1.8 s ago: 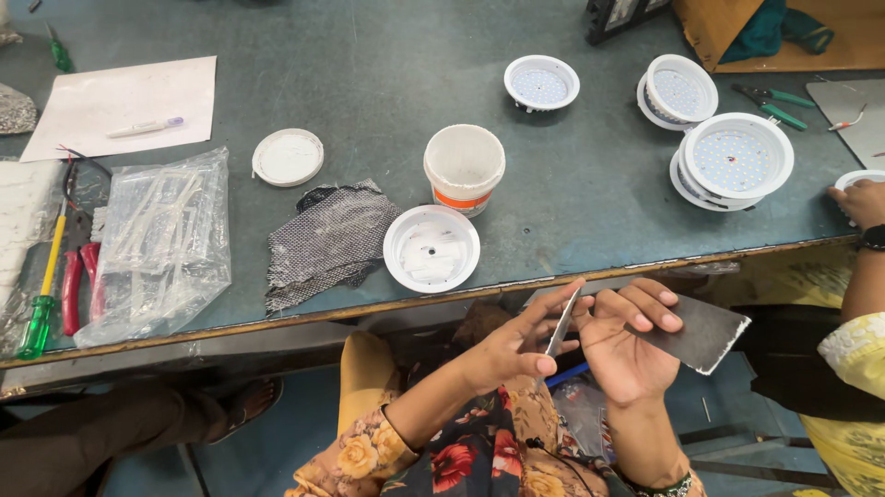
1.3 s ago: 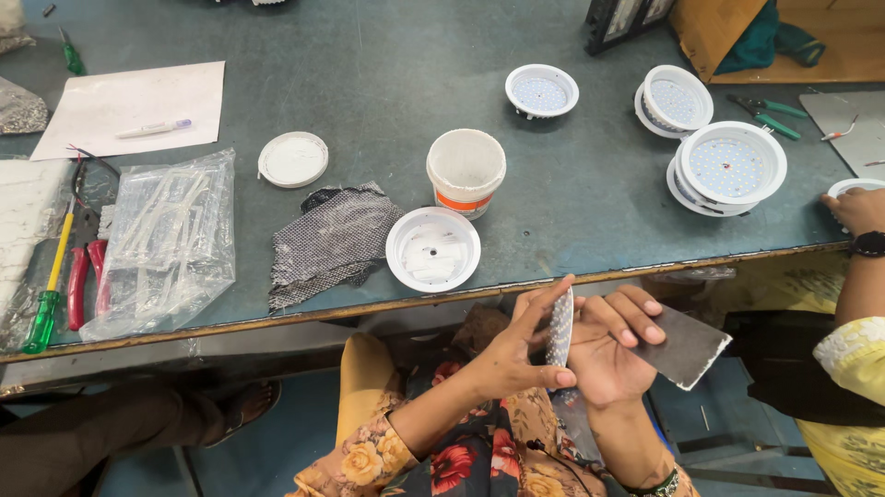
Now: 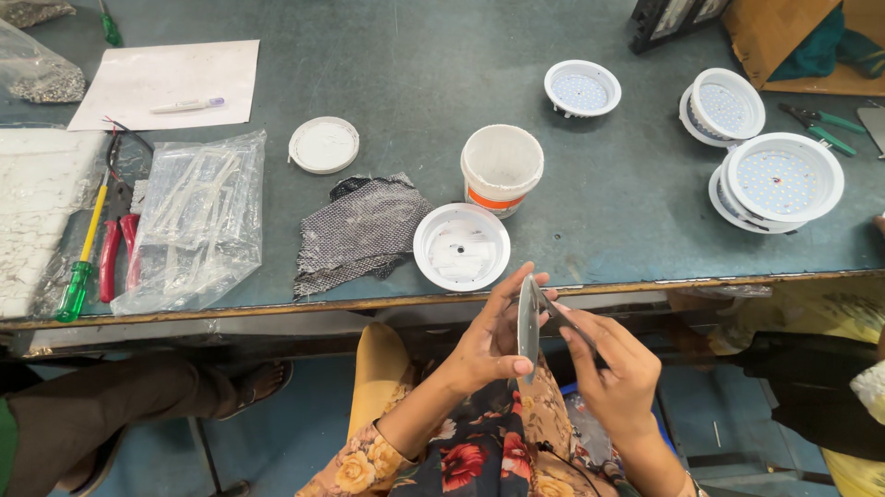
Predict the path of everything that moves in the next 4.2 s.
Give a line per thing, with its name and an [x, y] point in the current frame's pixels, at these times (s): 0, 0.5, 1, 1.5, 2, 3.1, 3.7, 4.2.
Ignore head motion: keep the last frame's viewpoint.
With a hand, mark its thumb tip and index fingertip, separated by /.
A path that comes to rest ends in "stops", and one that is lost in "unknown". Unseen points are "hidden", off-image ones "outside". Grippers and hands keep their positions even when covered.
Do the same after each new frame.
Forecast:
round LED circuit board: [528, 327] [521, 318] [495, 321] [496, 312] [454, 282] [486, 204] [472, 217] [470, 228]
flat metal scraper: [564, 316] [540, 324] [536, 297] [518, 311] [560, 194] [510, 158] [515, 191] [484, 237]
left hand: [527, 372]/[528, 266] [523, 364]/[516, 263] [474, 351]/[496, 257] [483, 348]/[491, 253] [415, 279]/[448, 231] [442, 186]/[473, 181] [420, 205]/[467, 179] [413, 210]/[477, 185]
right hand: [568, 328]/[570, 308] [537, 333]/[536, 312] [560, 310]/[555, 292] [537, 326]/[531, 312] [573, 193]/[570, 182] [502, 150]/[499, 154] [531, 186]/[519, 174] [528, 239]/[499, 222]

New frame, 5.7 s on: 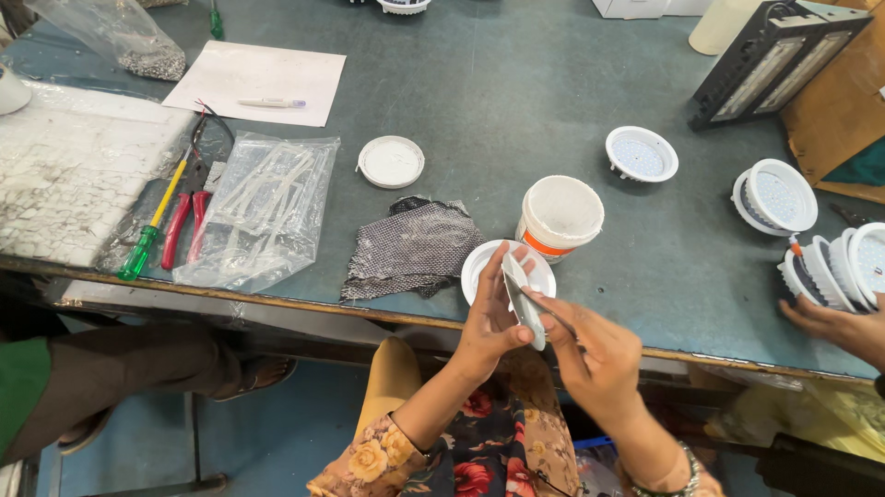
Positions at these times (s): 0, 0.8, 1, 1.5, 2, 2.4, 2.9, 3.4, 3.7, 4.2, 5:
round LED circuit board: [523, 301] [515, 305] [510, 302] [516, 303] [506, 293] [497, 288] [510, 308] [500, 300] [507, 307] [505, 301] [518, 282]
flat metal scraper: [531, 304] [539, 293] [543, 303] [536, 290] [528, 313] [519, 321] [535, 291] [540, 301] [525, 293] [524, 320] [636, 368]
left hand: [528, 336]/[504, 246] [514, 349]/[501, 246] [512, 343]/[494, 243] [520, 342]/[501, 246] [495, 299]/[496, 243] [476, 288]/[481, 241] [473, 305]/[516, 249] [463, 300]/[500, 245] [472, 303]/[510, 247] [473, 303]/[503, 245] [529, 315]/[536, 245]
right hand: [545, 316]/[540, 293] [564, 303]/[555, 288] [563, 307]/[555, 291] [555, 300]/[552, 283] [552, 321]/[544, 304] [544, 340]/[535, 325] [569, 302]/[557, 286] [573, 322]/[565, 305] [561, 313]/[545, 294] [560, 338]/[550, 322] [654, 378]/[653, 362]

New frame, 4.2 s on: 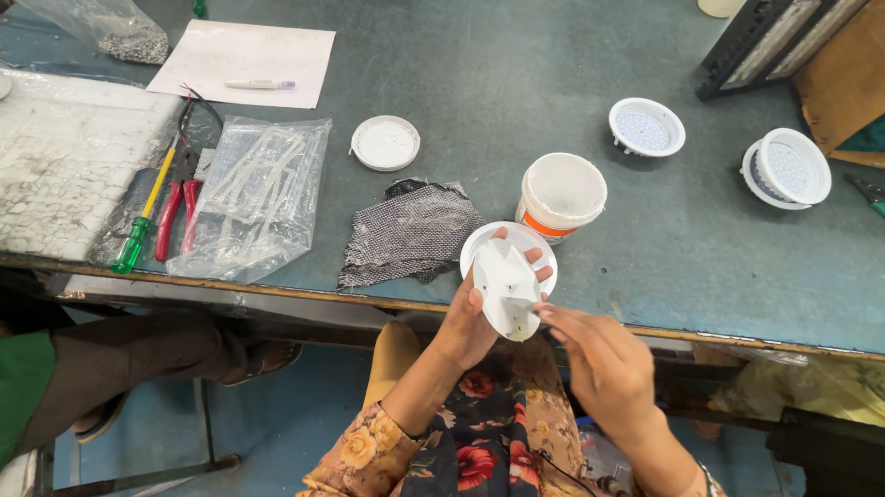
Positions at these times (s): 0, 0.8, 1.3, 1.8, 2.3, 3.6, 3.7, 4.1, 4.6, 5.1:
round LED circuit board: [506, 289] [516, 264] [507, 269] [494, 282] [658, 250] [719, 202] stops
flat metal scraper: [524, 309] [640, 358] [659, 358] [720, 387] [714, 348] [608, 215] [623, 233] [708, 218] [579, 226] [621, 296]
white round lamp housing: [509, 258] [509, 258] [516, 274] [506, 282] [667, 247] [719, 202] stops
left hand: [471, 293]/[504, 230] [531, 300]/[539, 229] [515, 311]/[505, 292] [467, 289]/[458, 265] [598, 308]/[587, 284] [444, 265]/[430, 241] [445, 266]/[430, 241] [452, 259]/[437, 229] [468, 263]/[454, 221] [446, 224]/[434, 208]
right hand: [561, 328]/[552, 312] [659, 369]/[659, 352] [682, 373]/[683, 358] [751, 406]/[746, 385] [749, 363]/[740, 345] [613, 243]/[606, 224] [644, 249]/[629, 229] [741, 225]/[730, 207] [592, 255]/[579, 234] [653, 306]/[636, 295]

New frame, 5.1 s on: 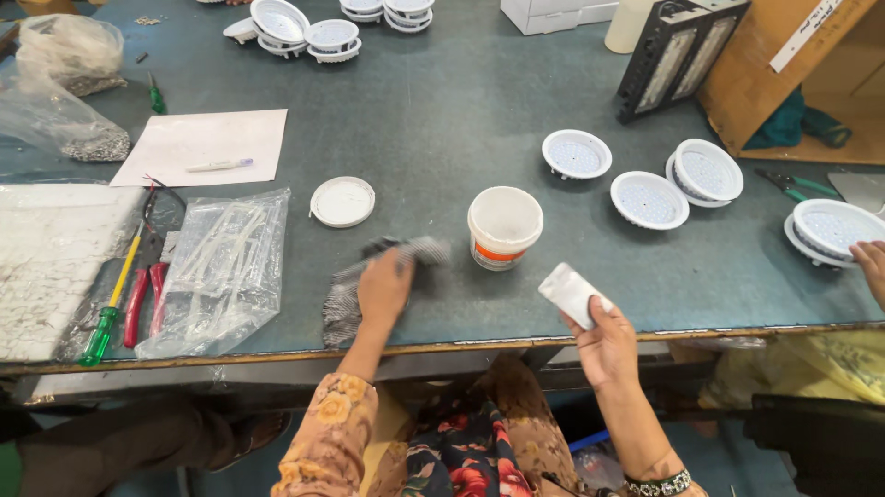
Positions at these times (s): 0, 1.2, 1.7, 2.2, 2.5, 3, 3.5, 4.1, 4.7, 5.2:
flat metal scraper: [574, 295] [445, 293] [413, 212] [444, 198] [478, 218] [463, 242] [458, 257] [403, 205] [497, 213] [509, 213]
black and white checked rag: [382, 283] [405, 271] [364, 206] [407, 184] [368, 174] [385, 207] [430, 275] [402, 230] [370, 301] [370, 301]
left hand: [408, 259]/[396, 247] [425, 292]/[417, 279] [350, 188]/[343, 180] [404, 179]/[407, 180] [373, 154]/[377, 170] [385, 173]/[383, 205] [417, 241]/[413, 265] [380, 210]/[406, 227] [315, 212]/[306, 212] [319, 211]/[320, 218]
right hand: [602, 299]/[586, 292] [455, 284]/[444, 285] [429, 201]/[418, 202] [440, 198]/[432, 206] [491, 213]/[482, 215] [475, 240]/[470, 249] [477, 252]/[473, 259] [416, 194]/[407, 191] [512, 209]/[497, 211] [525, 207]/[511, 213]

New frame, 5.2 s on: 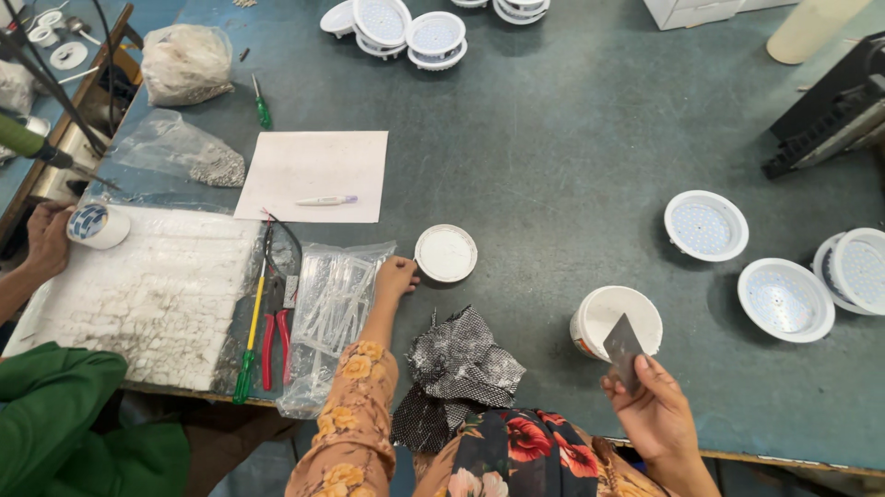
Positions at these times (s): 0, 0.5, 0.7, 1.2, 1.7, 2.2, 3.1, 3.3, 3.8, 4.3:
flat metal scraper: [624, 352] [644, 366] [705, 389] [777, 432] [740, 412] [674, 342] [648, 327] [648, 327] [642, 325] [767, 423]
white paste tub with orange label: [615, 324] [615, 324] [615, 324] [615, 324] [615, 324] [615, 324] [615, 324] [615, 324] [620, 332] [732, 428]
round white tub lid: [445, 253] [456, 246] [502, 240] [651, 327] [640, 329] [631, 325] [637, 326] [637, 326] [635, 328] [752, 424]
black and white checked rag: [456, 373] [456, 373] [456, 373] [456, 373] [456, 373] [456, 373] [481, 328] [472, 327] [457, 300] [457, 300]
left hand: [414, 261]/[413, 263] [428, 245]/[434, 248] [483, 258]/[481, 251] [607, 354]/[606, 346] [614, 354]/[620, 336] [622, 330]/[633, 314] [475, 320]/[481, 316] [467, 307]/[458, 290] [565, 331]/[577, 316] [675, 225]/[653, 226]
right hand: [646, 359]/[628, 360] [666, 380]/[652, 382] [727, 409]/[713, 407] [796, 458]/[784, 454] [763, 434]/[749, 432] [693, 355]/[684, 346] [487, 411]/[484, 389] [556, 412]/[557, 398] [593, 361]/[655, 326] [684, 431]/[751, 437]

